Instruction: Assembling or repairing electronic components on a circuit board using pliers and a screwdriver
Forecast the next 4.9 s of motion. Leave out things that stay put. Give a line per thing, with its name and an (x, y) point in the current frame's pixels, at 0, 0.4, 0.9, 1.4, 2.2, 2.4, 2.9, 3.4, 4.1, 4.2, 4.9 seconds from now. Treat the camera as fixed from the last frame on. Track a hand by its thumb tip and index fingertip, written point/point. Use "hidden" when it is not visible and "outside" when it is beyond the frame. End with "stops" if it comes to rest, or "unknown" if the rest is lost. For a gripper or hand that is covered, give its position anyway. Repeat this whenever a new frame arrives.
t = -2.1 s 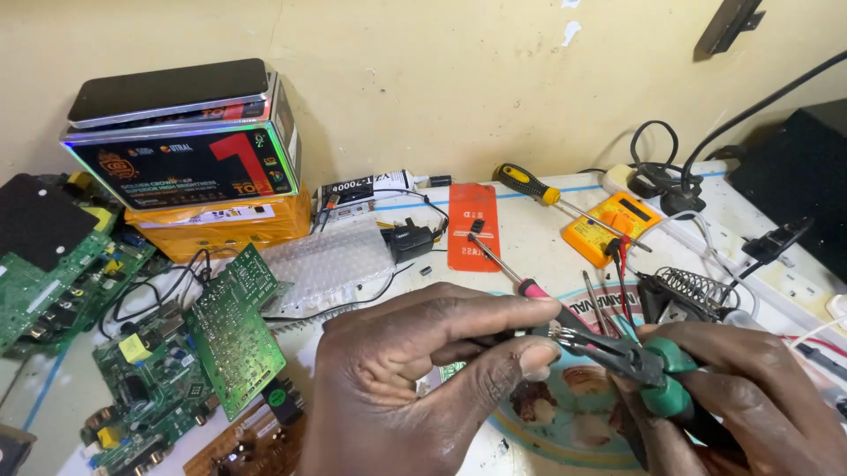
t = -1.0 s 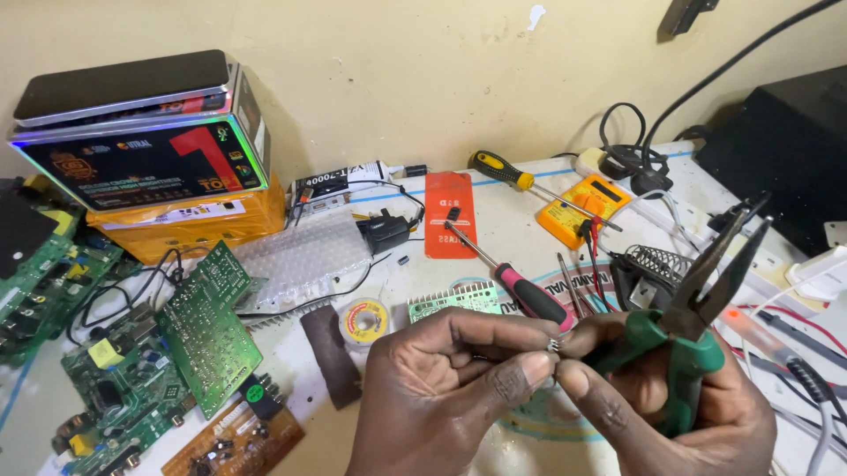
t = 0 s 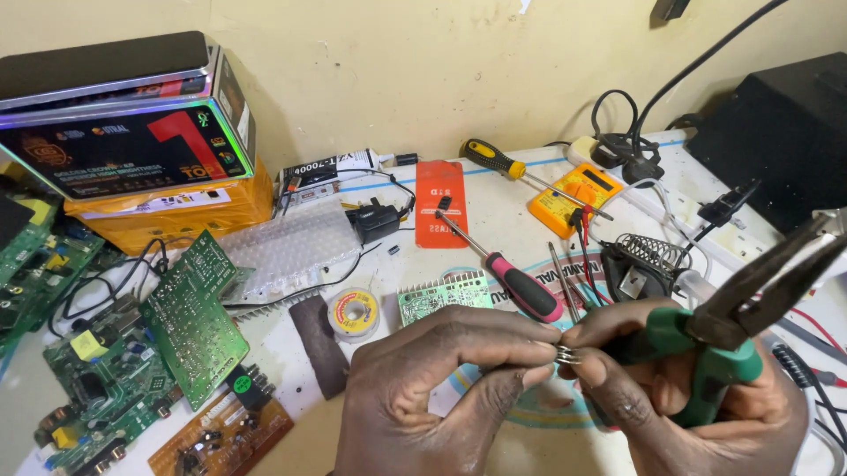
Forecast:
green-handled needle-nose pliers: (715, 331) (740, 353) (724, 316) (601, 333) (603, 344) (604, 344) (616, 354) (621, 344) (623, 349) (623, 354) (593, 355)
small black chip with metal pins: (560, 356) (572, 369) (543, 347) (484, 305) (501, 318) (502, 318) (509, 323) (510, 309) (514, 313) (511, 318) (490, 321)
left hand: (547, 361)/(549, 359) (556, 363)/(562, 370) (541, 350)/(535, 354) (484, 317)/(488, 284) (490, 315)/(499, 284) (490, 313)/(496, 285) (498, 317)/(500, 289) (496, 318)/(511, 286) (500, 318)/(510, 281) (496, 318)/(510, 291) (476, 309)/(492, 284)
right hand: (580, 353)/(599, 345) (594, 377)/(603, 359) (618, 357)/(625, 326) (615, 340)/(600, 323) (604, 341)/(625, 351) (597, 346)/(626, 350) (601, 362)/(641, 371) (627, 346)/(643, 353) (617, 371)/(634, 358) (620, 376)/(621, 358) (574, 351)/(585, 366)

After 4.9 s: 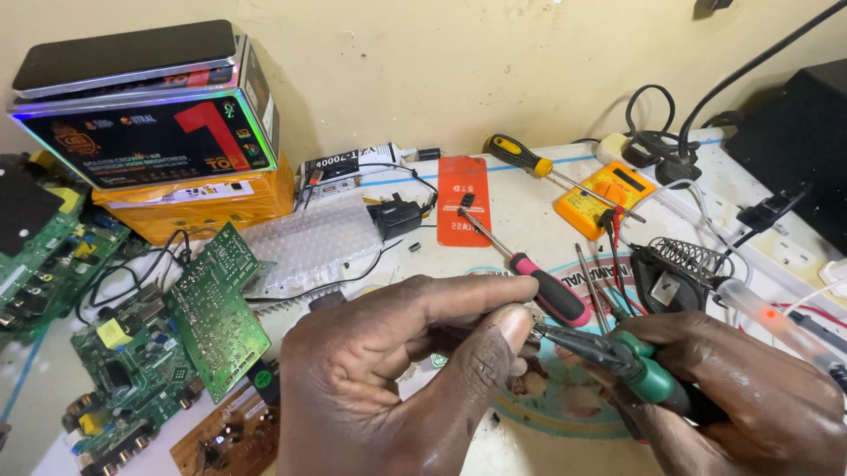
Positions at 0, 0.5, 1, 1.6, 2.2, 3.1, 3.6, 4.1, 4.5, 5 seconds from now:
green-handled needle-nose pliers: (631, 364) (636, 362) (638, 366) (647, 378) (562, 349) (456, 467) (466, 469) outside (566, 466) (566, 466)
small black chip with metal pins: (532, 328) (535, 324) (536, 325) (536, 342) (404, 252) hidden hidden (471, 200) stops
small black chip with metal pins: (467, 201) (467, 201) (467, 201) (467, 201) (467, 201) hidden hidden hidden (510, 312) (571, 361)
pink and black screwdriver: (521, 264) (521, 264) (521, 264) (521, 264) (521, 264) (521, 264) (537, 271) (529, 242) stops
left hand: (517, 314)/(534, 288) (520, 317)/(535, 283) (520, 320)/(536, 289) (518, 331)/(552, 318) (393, 263)/(408, 256) (460, 219)/(495, 207) (451, 238)/(463, 238) (455, 211)/(460, 180) (503, 316)/(511, 278) (561, 365)/(562, 347)
right hand: (610, 359)/(621, 375) (622, 362)/(618, 336) (615, 361)/(645, 397) (633, 387)/(648, 404) (564, 376)/(599, 378) (478, 439)/(502, 455) (473, 441)/(498, 449) (473, 466)/(502, 467) (536, 384)/(534, 353) (581, 383)/(581, 351)

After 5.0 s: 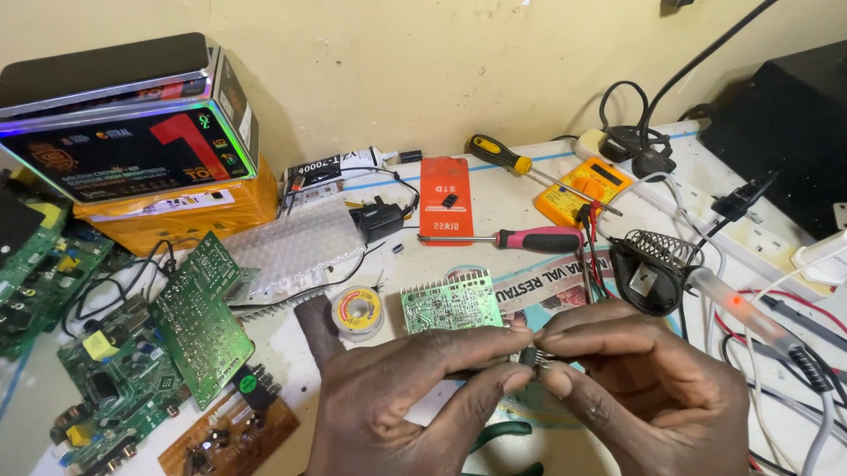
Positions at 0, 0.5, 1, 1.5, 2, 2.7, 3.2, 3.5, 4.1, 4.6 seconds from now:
green-handled needle-nose pliers: (490, 446) (490, 446) (490, 446) (490, 446) (490, 446) (447, 433) (587, 303) (564, 331) (560, 337) (562, 345)
small black chip with metal pins: (529, 357) (545, 377) (541, 374) (537, 370) (542, 376) (428, 288) (425, 300) (437, 317) stops
left hand: (524, 361)/(525, 344) (542, 384)/(537, 373) (540, 396)/(530, 363) (536, 390)/(533, 355) (530, 375)/(534, 352) (432, 293)/(443, 263) (447, 305)/(453, 275) (462, 324)/(472, 291) (464, 324)/(482, 289) (465, 327)/(477, 295)
right hand: (552, 378)/(552, 347) (571, 395)/(570, 364) (573, 394)/(569, 360) (566, 395)/(563, 364) (564, 390)/(562, 359) (464, 463)/(484, 445) (559, 329)/(571, 360) (571, 358)/(558, 344) (565, 355)/(549, 341) (558, 360)/(552, 351)

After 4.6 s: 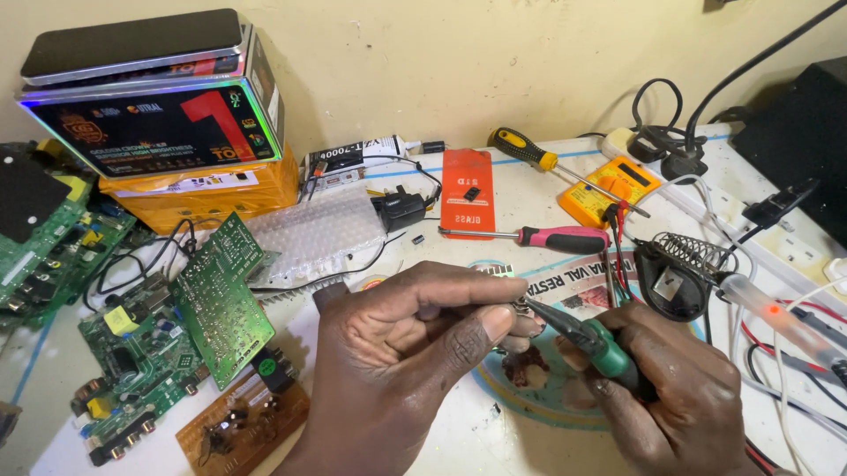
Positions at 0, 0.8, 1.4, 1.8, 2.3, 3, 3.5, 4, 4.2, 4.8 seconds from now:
small black chip with metal pins: (513, 305) (524, 309) (523, 308) (521, 309) (517, 300) (529, 315) (517, 298) (514, 298) (513, 297) (497, 293)
left hand: (503, 320)/(515, 288) (504, 321)/(526, 290) (505, 322)/(526, 290) (505, 323)/(522, 290) (505, 321)/(506, 278) (519, 331)/(521, 298) (505, 320)/(512, 279) (499, 316)/(512, 279) (500, 315)/(512, 278) (503, 311)/(492, 274)
right hand: (587, 359)/(579, 350) (592, 353)/(599, 356) (583, 349)/(610, 359) (603, 348)/(612, 354) (586, 359)/(580, 353) (584, 361)/(590, 359) (597, 361)/(585, 361) (610, 346)/(606, 345) (598, 349)/(613, 351) (574, 366)/(584, 362)

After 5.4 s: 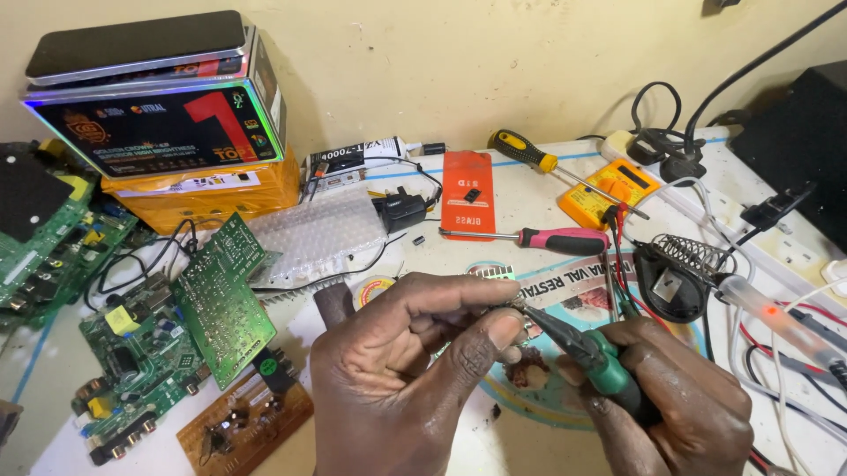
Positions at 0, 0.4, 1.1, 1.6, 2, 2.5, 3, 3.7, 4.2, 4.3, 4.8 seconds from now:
green-handled needle-nose pliers: (596, 358) (597, 349) (598, 342) (591, 337) (598, 337) (605, 342) (612, 353) (606, 353) (612, 338) (613, 338) (656, 347)
small black chip with metal pins: (513, 305) (515, 301) (510, 299) (503, 288) (504, 291) (505, 305) (513, 317) (518, 315) (520, 307) (521, 308) (530, 315)
left hand: (513, 318)/(508, 291) (507, 317)/(510, 277) (496, 308)/(496, 273) (488, 303)/(491, 279) (481, 303)/(493, 276) (483, 310)/(497, 287) (491, 319)/(500, 300) (497, 325)/(498, 300) (503, 321)/(503, 297) (505, 321)/(503, 299) (511, 325)/(531, 295)
right hand: (587, 370)/(581, 370) (589, 358)/(574, 357) (584, 366)/(574, 348) (584, 367)/(583, 357) (575, 359)/(609, 354) (622, 342)/(618, 339) (622, 351)/(630, 353) (611, 346)/(624, 370) (597, 349)/(593, 342) (607, 347)/(586, 340) (606, 362)/(603, 367)

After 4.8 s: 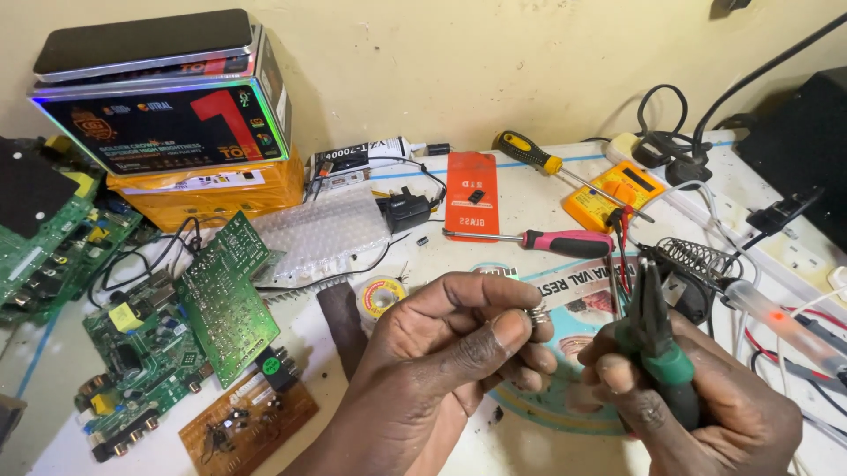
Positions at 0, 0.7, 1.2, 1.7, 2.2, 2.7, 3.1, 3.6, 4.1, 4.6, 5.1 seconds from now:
green-handled needle-nose pliers: (659, 350) (617, 346) (617, 346) (610, 349) (618, 341) (640, 338) (641, 336) (602, 349) (599, 351) (597, 348) (593, 346)
small black chip with metal pins: (533, 316) (520, 300) (515, 296) (517, 300) (507, 290) (515, 307) (535, 324) (500, 295) (505, 303) (502, 302) (499, 297)
left hand: (514, 326)/(534, 296) (501, 317)/(520, 282) (503, 311)/(508, 280) (498, 313)/(507, 282) (498, 307)/(497, 276) (507, 316)/(510, 297) (531, 328)/(531, 311) (497, 306)/(500, 276) (500, 311)/(502, 285) stops
right hand: (609, 365)/(606, 370) (607, 368)/(582, 363) (617, 356)/(602, 343) (626, 361)/(619, 358) (634, 360)/(605, 348) (610, 360)/(608, 355) (599, 352)/(586, 358) (582, 372)/(575, 371) (591, 362)/(593, 359) (588, 361)/(603, 360) (583, 370)/(576, 352)

